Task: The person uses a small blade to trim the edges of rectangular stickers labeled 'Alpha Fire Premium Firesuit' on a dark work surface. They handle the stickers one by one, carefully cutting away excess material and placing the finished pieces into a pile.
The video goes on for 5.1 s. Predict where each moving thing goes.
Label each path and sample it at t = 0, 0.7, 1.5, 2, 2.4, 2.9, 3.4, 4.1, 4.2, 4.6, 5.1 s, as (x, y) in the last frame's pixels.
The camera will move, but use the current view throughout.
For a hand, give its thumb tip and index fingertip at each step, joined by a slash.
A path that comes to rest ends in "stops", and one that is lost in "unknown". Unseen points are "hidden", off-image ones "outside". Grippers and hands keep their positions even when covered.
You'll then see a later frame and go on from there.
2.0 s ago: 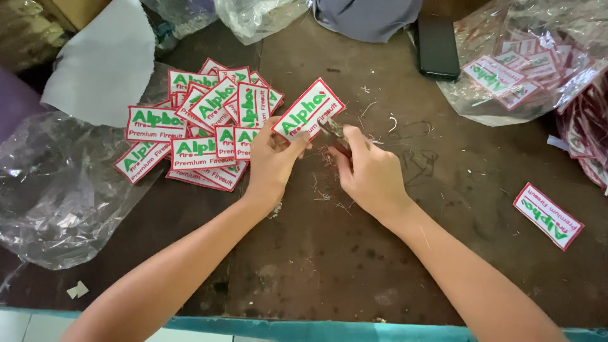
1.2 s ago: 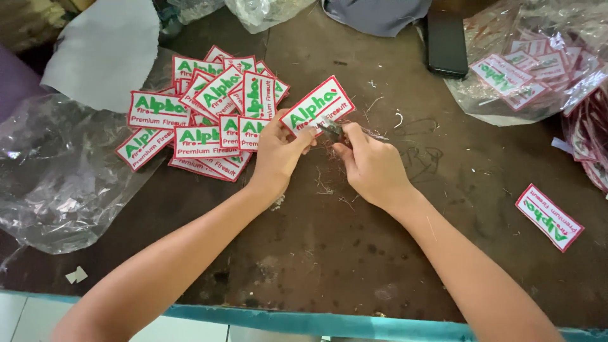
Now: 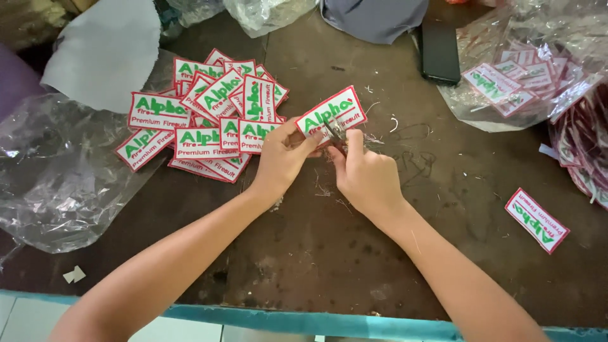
left hand: (323, 136)/(320, 120) (322, 135)/(320, 119) (308, 125)/(313, 117) (303, 123)/(311, 118) (311, 125)/(314, 118) (310, 125)/(310, 123) (308, 124)/(308, 118) (309, 128)/(307, 125) (309, 128)/(306, 126) (310, 131)/(305, 118) (312, 132)/(305, 116)

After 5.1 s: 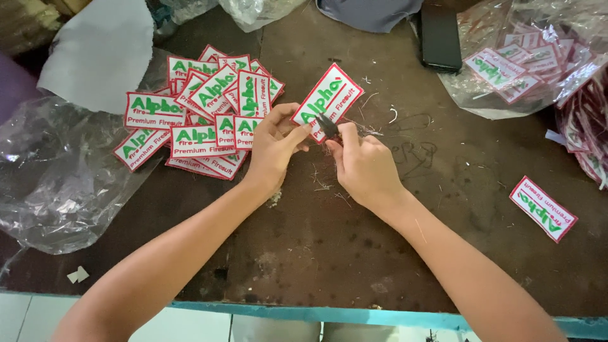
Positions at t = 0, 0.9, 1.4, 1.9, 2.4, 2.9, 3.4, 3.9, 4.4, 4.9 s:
left hand: (310, 125)/(303, 109) (301, 122)/(298, 107) (298, 120)/(296, 107) (305, 121)/(299, 108) (309, 122)/(301, 107) (309, 120)/(302, 107) (303, 119)/(297, 106) (306, 120)/(299, 107) stops

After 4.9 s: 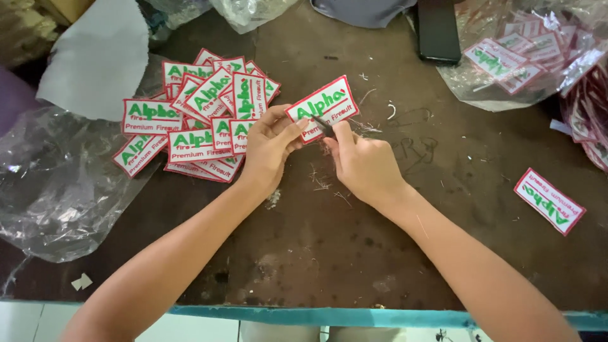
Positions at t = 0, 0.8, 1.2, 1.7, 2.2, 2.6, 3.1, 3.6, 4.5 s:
white Alpha patch with red border: (322, 110) (318, 105) (318, 107) (318, 105) (308, 114) stops

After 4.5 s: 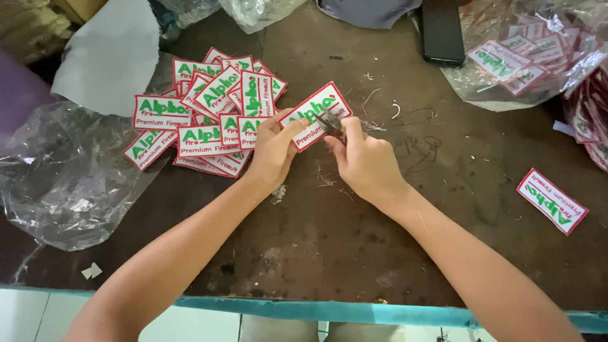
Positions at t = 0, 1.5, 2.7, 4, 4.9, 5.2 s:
small metal thread snips: (335, 128) (332, 128) (338, 126) (336, 124) (339, 124) (356, 116)
left hand: (305, 121)/(300, 112) (317, 122)/(312, 117) (306, 117)/(301, 115) (314, 117)/(309, 108) (314, 115)/(309, 106) (309, 115)/(304, 109)
right hand: (328, 140)/(344, 131) (331, 140)/(340, 132) (331, 136)/(347, 128) (332, 135)/(344, 130) (335, 135)/(349, 131) (347, 126)/(362, 123)

